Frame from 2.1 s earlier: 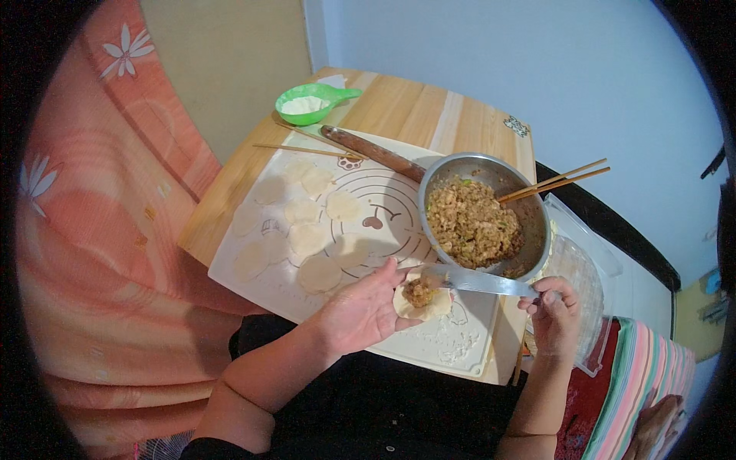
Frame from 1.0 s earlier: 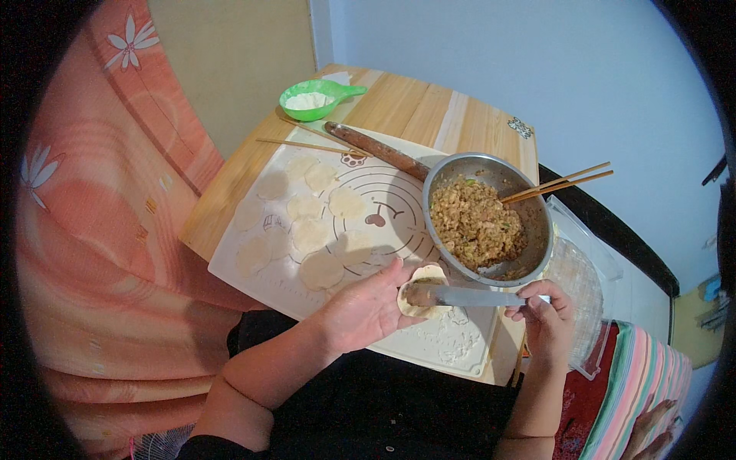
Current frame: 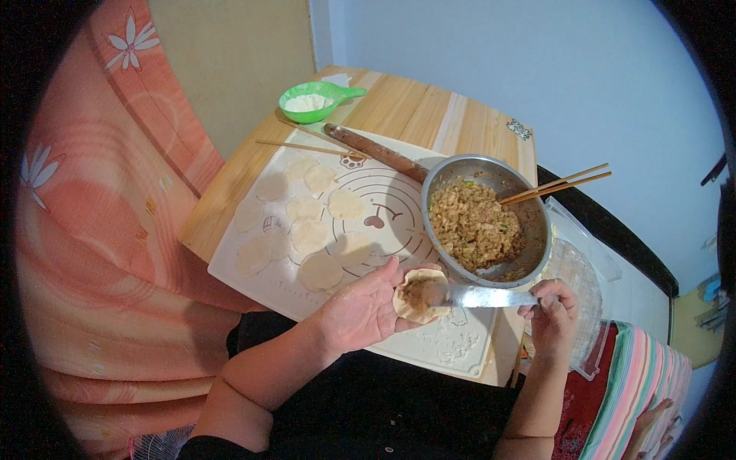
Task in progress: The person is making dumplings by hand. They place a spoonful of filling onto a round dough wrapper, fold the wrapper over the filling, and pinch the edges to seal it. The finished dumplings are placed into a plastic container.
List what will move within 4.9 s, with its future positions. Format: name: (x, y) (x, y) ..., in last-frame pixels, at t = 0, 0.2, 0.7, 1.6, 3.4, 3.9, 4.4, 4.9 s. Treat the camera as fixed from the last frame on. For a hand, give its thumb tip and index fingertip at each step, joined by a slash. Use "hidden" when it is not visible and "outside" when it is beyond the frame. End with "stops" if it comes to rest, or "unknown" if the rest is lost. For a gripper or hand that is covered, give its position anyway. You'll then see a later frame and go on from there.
flat metal filling spatula: (485, 297) (483, 293) (525, 260) (533, 267) stops
round dough dumpling wrapper: (421, 296) (420, 293) (421, 290) (429, 302) (422, 305) (422, 309) (422, 313) (423, 317)
left hand: (392, 254)/(436, 271) (393, 253)/(437, 267) (398, 260)/(435, 265) (414, 286)/(442, 281) (415, 320)/(425, 281) (417, 324)/(428, 287) (420, 327)/(432, 292) (421, 330)/(430, 293)
right hand: (546, 294)/(534, 293) (542, 289)/(530, 290) (557, 268)/(557, 259) (437, 332)/(439, 320) (448, 320)/(447, 306) (450, 317)/(449, 303) (447, 324)/(450, 312) (449, 324)/(450, 308)

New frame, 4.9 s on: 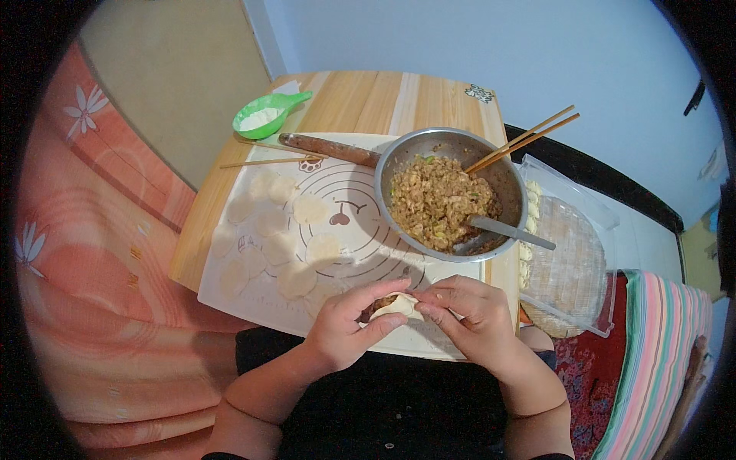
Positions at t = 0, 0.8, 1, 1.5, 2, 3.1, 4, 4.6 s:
round dough dumpling wrapper: (396, 307) (403, 308) (402, 310) (403, 306) (401, 307) (403, 294) (406, 289) (411, 297)
left hand: (398, 321)/(401, 281) (406, 325)/(407, 305) (408, 326)/(408, 308) (405, 325)/(404, 307) (404, 325)/(400, 312) (409, 308)/(415, 271) (415, 309)/(421, 270) (419, 312)/(425, 273)

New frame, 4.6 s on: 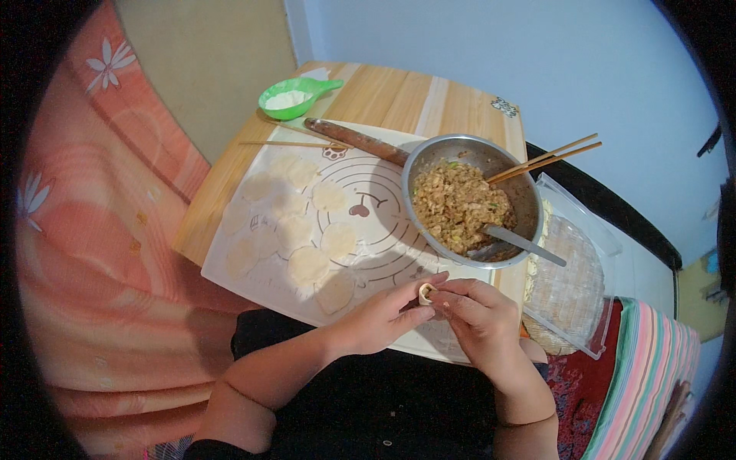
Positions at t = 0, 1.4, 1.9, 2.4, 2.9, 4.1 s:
round dough dumpling wrapper: (427, 296) (432, 300) (428, 310) (381, 268) (387, 271) (416, 299)
left hand: (432, 311)/(441, 274) (429, 303)/(437, 281) (426, 306)/(435, 295) (373, 252)/(395, 252) (376, 258)/(401, 254) (412, 285)/(426, 276)
right hand: (443, 312)/(437, 290) (444, 299)/(448, 284) (442, 296)/(445, 275) (449, 325)/(449, 284) (419, 300)/(416, 284) (426, 285)/(429, 263)

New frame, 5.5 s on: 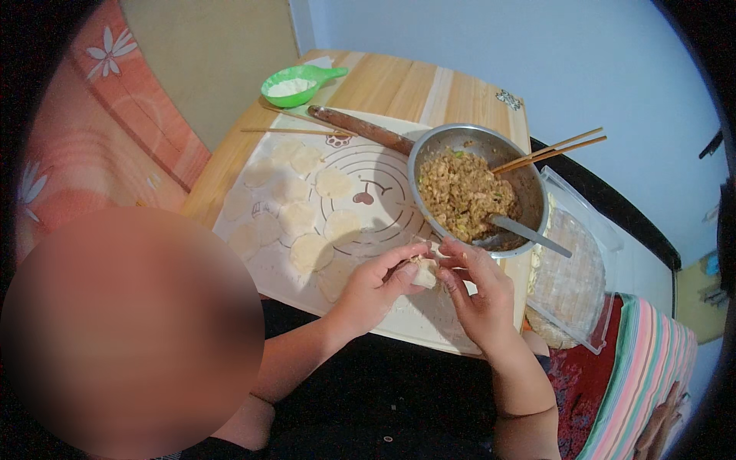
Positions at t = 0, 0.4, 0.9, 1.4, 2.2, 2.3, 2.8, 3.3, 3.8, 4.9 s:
round dough dumpling wrapper: (423, 273) (417, 271) (420, 275) (420, 277) (418, 279) (422, 278) (423, 300) (417, 283) (424, 277) (569, 243)
left hand: (416, 268)/(426, 247) (420, 278)/(425, 252) (424, 289)/(430, 257) (426, 290)/(435, 256) (416, 267)/(427, 250) (420, 277)/(427, 250) (408, 327)/(431, 276) (406, 288)/(415, 253) (410, 272)/(420, 247) (381, 253)/(388, 227)
right hand: (440, 272)/(443, 247) (441, 273)/(445, 244) (439, 274)/(443, 254) (439, 273)/(448, 246) (445, 276)/(447, 247) (451, 276)/(449, 256) (466, 285)/(460, 274) (474, 284)/(469, 272) (436, 298)/(438, 262) (563, 252)/(562, 238)

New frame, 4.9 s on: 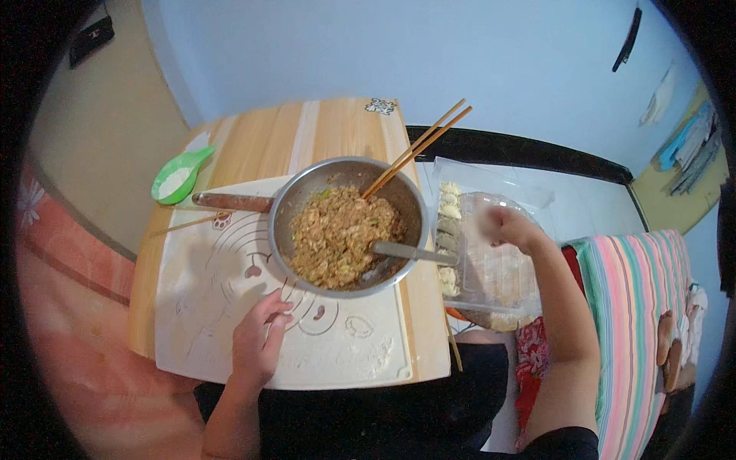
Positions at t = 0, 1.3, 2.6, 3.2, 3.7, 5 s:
round dough dumpling wrapper: (488, 227) (475, 198) stops
round dough dumpling wrapper: hidden hidden (237, 264) (323, 320) (333, 309) (303, 310)
left hand: (282, 318)/(279, 293) (264, 319)/(262, 295) (234, 270)/(232, 262) (303, 321)/(301, 306) (318, 326)/(317, 304) (284, 309)/(298, 301)
right hand: (483, 237)/(480, 223) (485, 205)/(489, 196) (323, 343)/(311, 328) (328, 317)/(323, 318) (338, 317)/(334, 304) (429, 269)/(432, 252)

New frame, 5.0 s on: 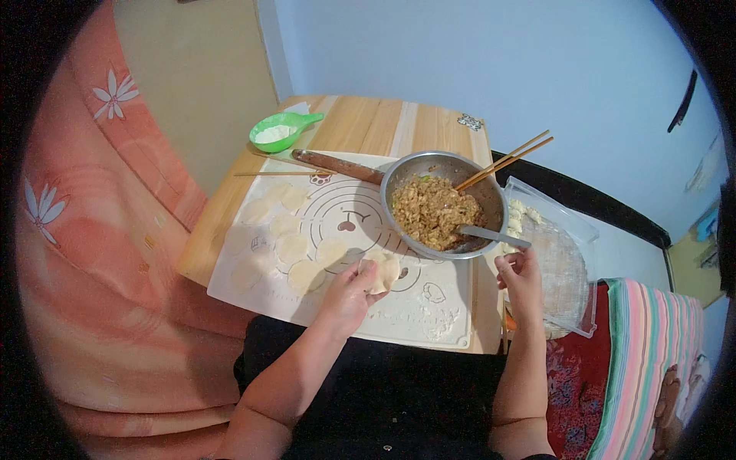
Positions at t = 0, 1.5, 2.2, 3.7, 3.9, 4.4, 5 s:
flat metal filling spatula: (496, 236) (459, 239) (463, 223) (465, 252) (452, 254) (435, 260) (423, 269)
round dough dumpling wrapper: (381, 271) (376, 265) (384, 267) (408, 271) (404, 271) (396, 268) (391, 269)
left hand: (372, 262)/(382, 260) (369, 254)/(383, 253) (374, 258)/(389, 254) (385, 253)/(411, 249) (380, 253)/(411, 251) (369, 252)/(400, 250) (361, 246)/(397, 248)
right hand: (500, 256)/(503, 244) (485, 236)/(475, 242) (492, 224)/(480, 227) (512, 275)/(496, 270) (494, 294)/(486, 282) (484, 299)/(478, 285) (490, 297)/(478, 285)

